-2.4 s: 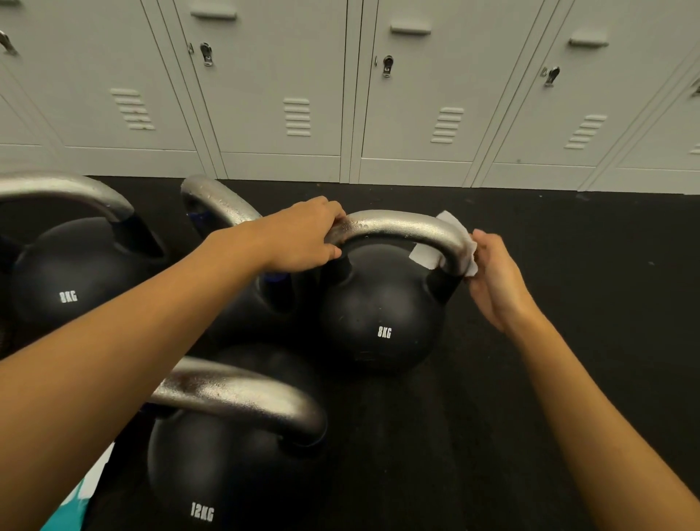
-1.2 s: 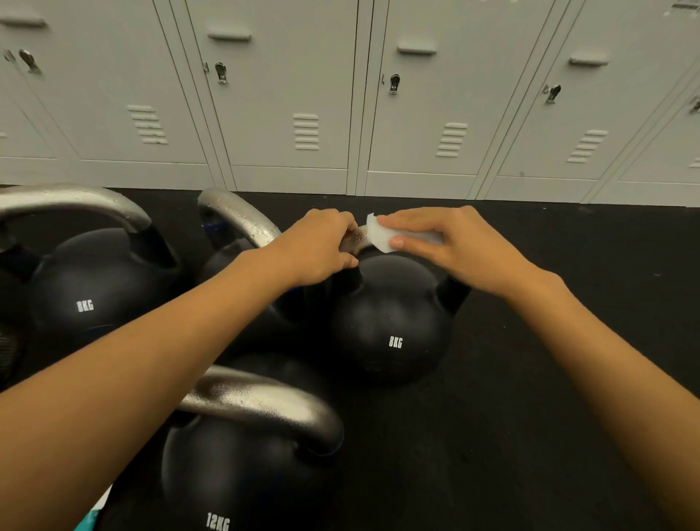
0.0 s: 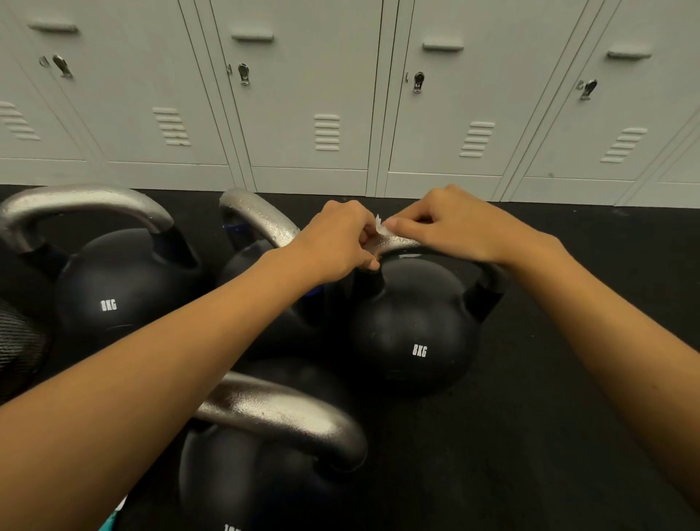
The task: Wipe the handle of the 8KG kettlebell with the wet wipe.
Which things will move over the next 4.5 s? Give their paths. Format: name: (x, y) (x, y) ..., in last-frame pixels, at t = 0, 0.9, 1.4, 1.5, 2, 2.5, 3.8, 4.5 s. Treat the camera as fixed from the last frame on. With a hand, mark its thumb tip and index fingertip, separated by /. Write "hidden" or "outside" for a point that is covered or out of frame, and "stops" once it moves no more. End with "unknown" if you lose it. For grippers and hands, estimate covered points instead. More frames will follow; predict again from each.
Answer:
white wet wipe: (383, 228) (401, 233) (397, 229) (386, 234) (399, 234) (427, 229) (385, 242) (371, 273)
left hand: (378, 269)/(376, 240) (378, 270)/(379, 237) (378, 269)/(376, 236) (378, 268)/(376, 241) (358, 247)/(368, 230) (425, 203)/(401, 241) (392, 218)/(386, 234) (375, 215)/(374, 235)
right hand: (387, 226)/(395, 246) (414, 241)/(399, 220) (410, 233)/(398, 215) (395, 237)/(383, 218) (410, 237)/(392, 221) (469, 222)/(447, 223) (470, 221)/(442, 230) (470, 221)/(443, 233)

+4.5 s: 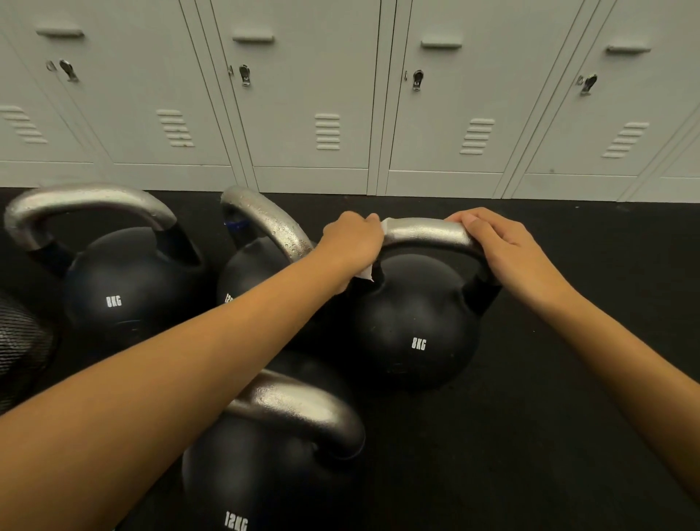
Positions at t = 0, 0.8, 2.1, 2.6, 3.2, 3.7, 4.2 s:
white wet wipe: (370, 267) (407, 220) (374, 257) (377, 248) (418, 222) (393, 261) (388, 261)
left hand: (374, 210)/(373, 231) (388, 210)/(386, 234) (383, 256)/(365, 254) (378, 255)/(372, 248) (425, 190)/(431, 221) (408, 183)/(421, 236) (403, 175)/(406, 241)

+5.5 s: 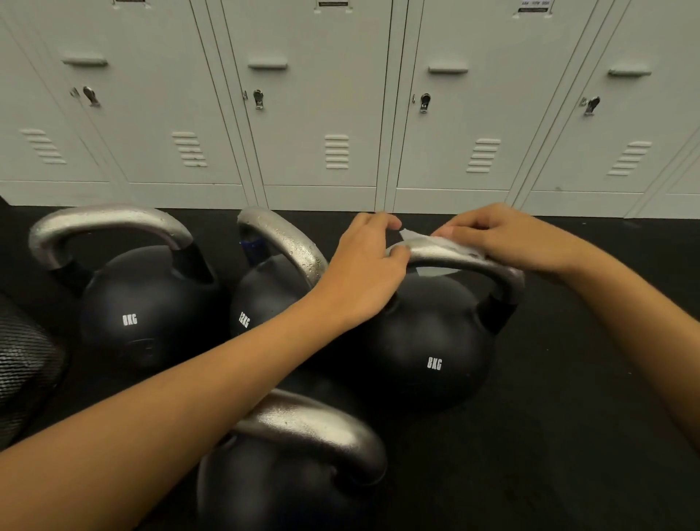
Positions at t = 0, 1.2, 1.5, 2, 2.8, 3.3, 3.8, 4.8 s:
white wet wipe: (435, 243) (450, 276) (511, 268) (412, 249) (458, 253) (426, 251) (479, 245) (471, 255)
left hand: (402, 241)/(402, 218) (403, 250)/(396, 253) (402, 247)/(394, 252) (397, 255)/(391, 255) (406, 264)/(395, 251) (408, 261)/(396, 251) (406, 261)/(393, 253) (411, 260)/(396, 248)
right hand: (440, 231)/(429, 249) (445, 210)/(431, 264) (502, 238)/(480, 244) (430, 260)/(420, 232) (472, 263)/(469, 240) (438, 249)/(427, 231) (491, 235)/(478, 266) (478, 280)/(474, 246)

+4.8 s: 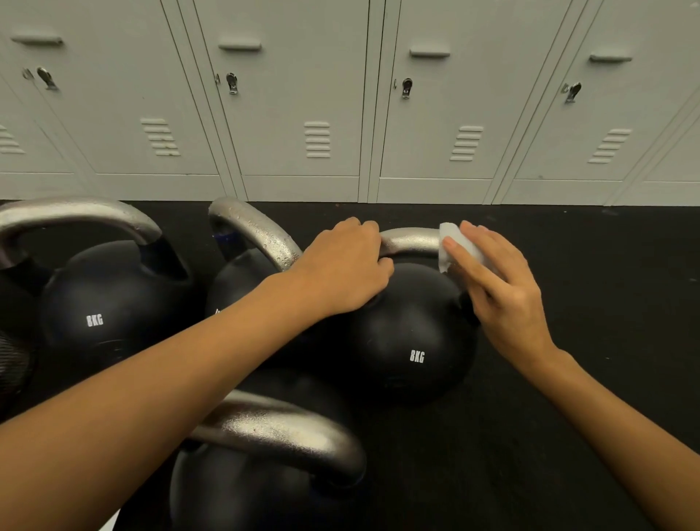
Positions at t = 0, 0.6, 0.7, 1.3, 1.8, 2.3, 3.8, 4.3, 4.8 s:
white wet wipe: (453, 245) (463, 252) (460, 237) (431, 261) (442, 265) (475, 276) (454, 242) (437, 243) (356, 250)
left hand: (391, 252)/(376, 239) (390, 251)/(375, 239) (390, 253)/(374, 239) (392, 259)/(375, 239) (395, 260)/(378, 240) (398, 268)/(392, 228) (384, 251)/(390, 236) (402, 200)/(402, 180) (412, 209)/(417, 225)
right hand: (460, 271)/(456, 236) (451, 270)/(449, 222) (460, 243)/(440, 224) (406, 176)/(416, 267) (427, 218)/(434, 256) (499, 253)/(466, 260) (462, 225)/(437, 236) (449, 204)/(426, 182) (482, 209)/(459, 218)

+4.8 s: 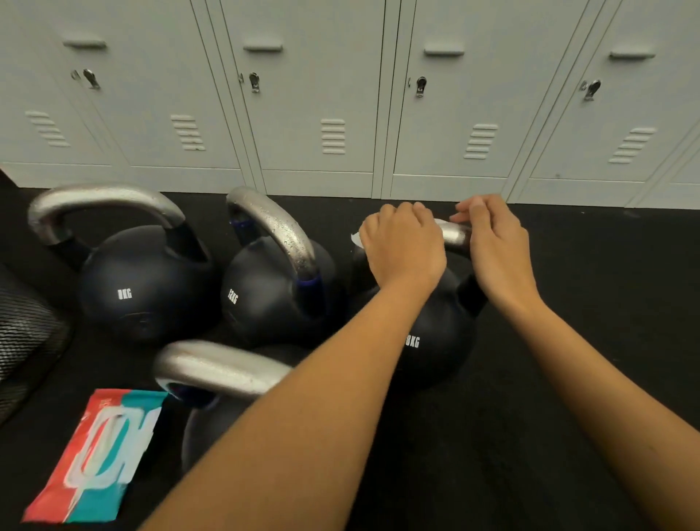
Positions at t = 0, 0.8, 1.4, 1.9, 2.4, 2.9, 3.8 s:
white wet wipe: (358, 238) (358, 241) (356, 248) (365, 240) (362, 227) (367, 254) (382, 255)
left hand: (411, 200)/(417, 217) (344, 248)/(363, 239) (347, 249)/(370, 246) (360, 243)/(342, 239) (356, 235)/(373, 230) (388, 210)/(391, 223) (385, 211)/(391, 249)
right hand: (478, 201)/(457, 210) (467, 208)/(450, 239) (463, 209)/(456, 241) (463, 211)/(455, 242) (463, 211)/(455, 241) (464, 210)/(455, 242) (467, 207)/(446, 238)

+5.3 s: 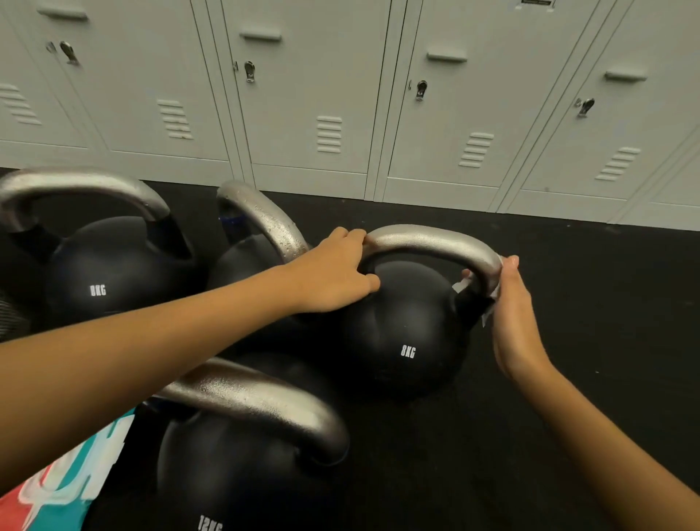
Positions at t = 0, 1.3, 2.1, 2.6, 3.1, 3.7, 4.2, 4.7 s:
white wet wipe: (466, 286) (418, 234) (378, 277) (376, 271) (370, 278) (442, 188) (358, 239) (467, 236)
left hand: (382, 276)/(372, 243) (354, 267)/(372, 249) (355, 276)/(362, 261) (346, 274)/(371, 252) (342, 255)/(364, 228) (349, 231)/(361, 211) (349, 276)/(356, 268) (366, 274)/(359, 256)
right hand: (507, 254)/(463, 256) (390, 271)/(370, 242) (379, 275)/(368, 251) (350, 287)/(361, 242) (355, 282)/(357, 249) (431, 214)/(446, 161) (364, 249)/(354, 239) (490, 257)/(470, 235)

